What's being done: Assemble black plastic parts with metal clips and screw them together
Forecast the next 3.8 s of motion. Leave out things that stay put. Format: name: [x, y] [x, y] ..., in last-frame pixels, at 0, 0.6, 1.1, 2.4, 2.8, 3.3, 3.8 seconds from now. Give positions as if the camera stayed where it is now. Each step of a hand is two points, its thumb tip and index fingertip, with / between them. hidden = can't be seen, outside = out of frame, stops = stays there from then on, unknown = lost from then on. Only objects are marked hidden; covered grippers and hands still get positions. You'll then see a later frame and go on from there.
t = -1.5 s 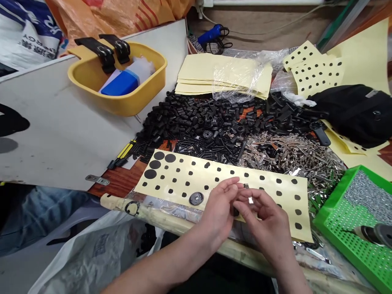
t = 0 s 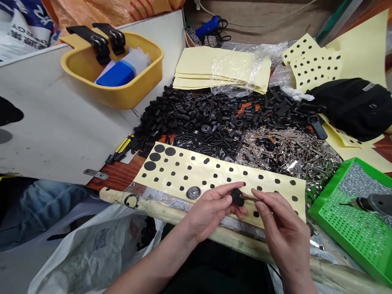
round black plastic disc: [238, 197] [234, 203] [238, 209] [237, 210] [236, 208] stops
silver metal clip: [249, 198] [243, 205] [247, 215] [242, 212] stops
left hand: [237, 198]/[244, 184] [229, 184]/[245, 199] [234, 205]/[248, 199] [242, 212]/[244, 205] [242, 211]/[244, 202] [242, 212]/[245, 202] [242, 213]/[243, 199]
right hand: [258, 205]/[254, 191] [256, 213]/[247, 207] [258, 218]/[247, 215] [245, 214]/[244, 214] [244, 212]/[242, 212] [243, 212]/[243, 215] [237, 212]/[239, 214]

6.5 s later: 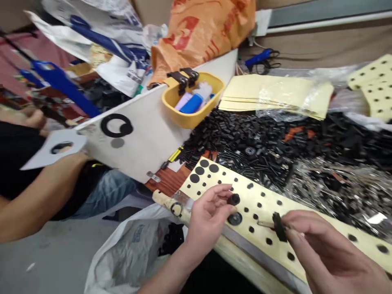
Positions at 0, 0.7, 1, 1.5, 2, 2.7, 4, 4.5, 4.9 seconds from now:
round black plastic disc: [279, 226] [302, 254] [292, 253] [289, 252] [290, 257] [291, 255] [307, 275] [308, 272] [302, 270]
silver metal clip: [268, 225] [310, 258] hidden hidden hidden [298, 256] [316, 278] [316, 276] hidden
black plastic sleeve: [234, 199] [284, 251] [278, 249] [276, 247] [278, 254] [279, 252] [293, 265] [293, 264] [289, 262]
left hand: [233, 206]/[231, 190] [283, 251]/[293, 252] [273, 250]/[287, 253] [276, 253]/[282, 250] [273, 256]/[286, 257] [286, 264]/[287, 256] [299, 274]/[297, 265] stops
right hand: [287, 228]/[293, 234] [315, 263]/[315, 263] [296, 259]/[298, 257] [291, 258]/[287, 243] [287, 267]/[287, 248] [289, 265]/[289, 246] [304, 287]/[303, 263] [308, 281]/[304, 259] [303, 278]/[297, 259]

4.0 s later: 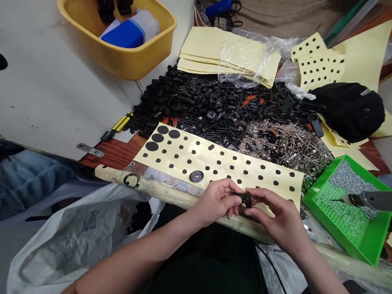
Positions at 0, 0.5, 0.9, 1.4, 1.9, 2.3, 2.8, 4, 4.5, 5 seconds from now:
round black plastic disc: [247, 200] [248, 198] [245, 198] [245, 199] [244, 196] [243, 191] [242, 190] [241, 200] stops
silver metal clip: [253, 200] [253, 199] hidden hidden hidden [248, 194] hidden hidden hidden hidden
black plastic sleeve: [239, 197] [239, 196] [237, 196] [236, 196] [235, 195] [234, 190] [233, 190] [233, 197] stops
left hand: [242, 201]/[241, 196] [242, 202]/[243, 196] [241, 202]/[242, 196] [240, 202]/[240, 198] [240, 201]/[239, 197] [243, 194]/[237, 187] [244, 200]/[237, 184] [245, 213]/[249, 196] [244, 214]/[248, 197] [246, 215]/[248, 199]
right hand: [245, 209]/[246, 194] [248, 204]/[246, 191] [245, 203]/[242, 192] [241, 203]/[242, 194] [241, 202]/[242, 193] [243, 201]/[245, 183] [250, 192]/[247, 191] [248, 200]/[248, 204] [249, 201]/[248, 207] [250, 204]/[248, 208]

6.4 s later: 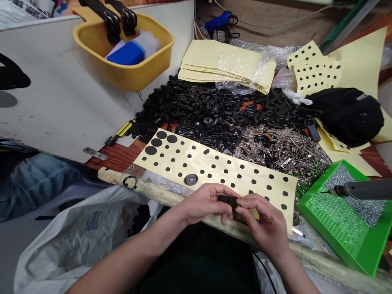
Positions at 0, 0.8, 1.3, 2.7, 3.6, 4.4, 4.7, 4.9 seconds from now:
black plastic sleeve: [224, 199] [227, 201] [225, 199] [230, 202] [231, 203] [232, 203] [231, 202] [231, 199]
left hand: [237, 213]/[240, 201] [231, 207]/[228, 200] [231, 206]/[226, 200] [232, 207]/[236, 209] [230, 208]/[237, 211] [232, 208]/[239, 211] [233, 206]/[240, 209] [233, 204]/[237, 204]
right hand: [240, 206]/[237, 209] [233, 210]/[237, 200] [229, 209]/[235, 196] [238, 209]/[239, 197] [235, 209]/[236, 200] [239, 209]/[238, 201] [241, 209]/[237, 196] [245, 204]/[248, 191]

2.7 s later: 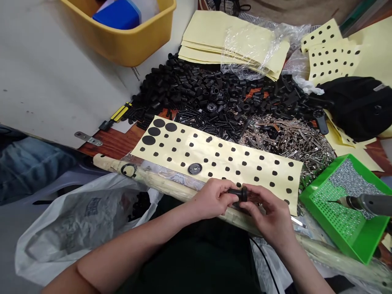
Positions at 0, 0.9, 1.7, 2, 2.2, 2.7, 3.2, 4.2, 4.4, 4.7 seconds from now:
black plastic sleeve: [235, 193] [235, 193] [237, 194] [236, 193] [236, 190] [232, 190] [230, 190] [228, 187] [228, 187] [231, 190]
left hand: [236, 198]/[240, 200] [234, 198]/[241, 202] [237, 199]/[243, 202] [237, 197]/[245, 200] [237, 195]/[242, 195] [243, 207]/[247, 187] [243, 208]/[241, 183] [240, 205]/[243, 186] [237, 200]/[243, 186] [236, 195]/[242, 184]
right hand: [242, 200]/[244, 188] [240, 200]/[240, 190] [244, 200]/[242, 192] [246, 200]/[242, 187] [251, 195]/[253, 183] [248, 198]/[247, 194] [244, 196]/[243, 196] [244, 196]/[244, 197] [241, 200]/[241, 183] [246, 197]/[241, 185]

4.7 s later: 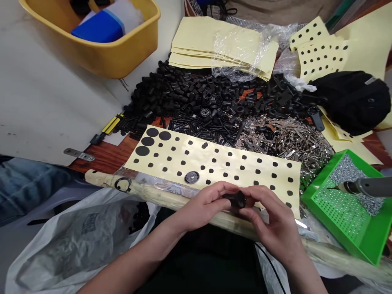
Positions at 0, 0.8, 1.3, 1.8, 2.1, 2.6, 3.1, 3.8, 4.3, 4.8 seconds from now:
left hand: [235, 204]/[241, 191] [236, 207]/[239, 203] [233, 209]/[233, 203] [235, 208]/[231, 204] [237, 209]/[232, 203] [237, 209]/[231, 202] [232, 208]/[229, 204] [234, 199]/[227, 194] [233, 206]/[230, 203] [237, 198]/[230, 196]
right hand: [246, 205]/[241, 193] [242, 208]/[242, 199] [237, 207]/[240, 198] [235, 212]/[238, 199] [237, 214]/[240, 195] [242, 208]/[240, 197] [237, 206]/[236, 196] [233, 199]/[234, 198] [234, 201]/[232, 199] [243, 210]/[238, 190]

